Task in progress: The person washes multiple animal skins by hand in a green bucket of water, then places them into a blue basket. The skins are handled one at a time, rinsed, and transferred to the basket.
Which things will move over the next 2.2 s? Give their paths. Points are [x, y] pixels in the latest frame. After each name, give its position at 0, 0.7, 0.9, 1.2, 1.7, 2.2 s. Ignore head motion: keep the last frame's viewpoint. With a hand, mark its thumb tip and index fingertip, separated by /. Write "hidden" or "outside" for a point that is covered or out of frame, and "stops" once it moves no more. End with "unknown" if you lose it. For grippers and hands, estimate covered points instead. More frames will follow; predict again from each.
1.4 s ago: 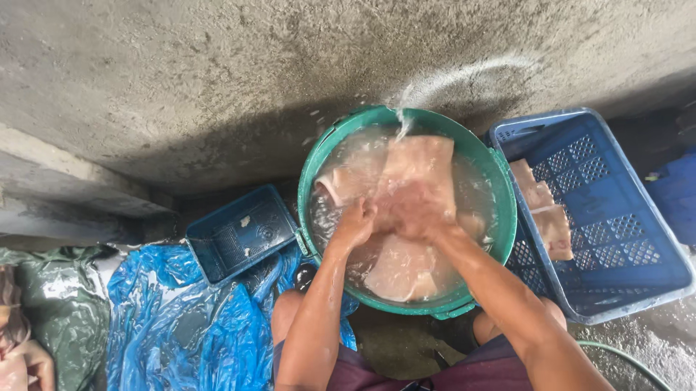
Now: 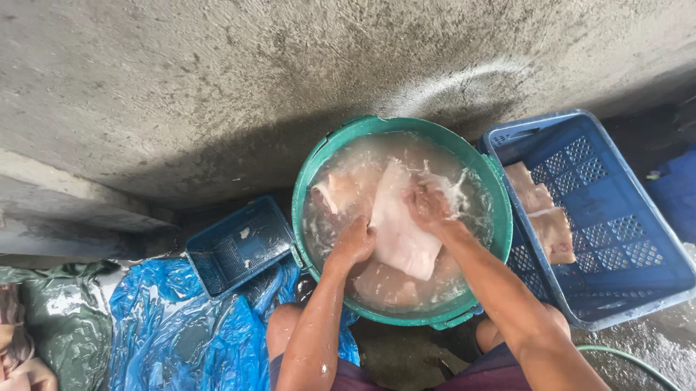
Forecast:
pale pink rectangular animal skin: [405, 220] [406, 237] [417, 229] [412, 186] [401, 182] [405, 213]
left hand: [370, 226]/[364, 221] [380, 224]/[378, 220] [387, 239]/[387, 212] [385, 229]/[378, 217] [366, 218]/[364, 204] [389, 231]/[371, 191]
right hand: [397, 207]/[404, 185] [409, 225]/[412, 204] [420, 218]/[414, 196] [427, 148]/[436, 126] [389, 236]/[391, 204] [406, 208]/[406, 192]

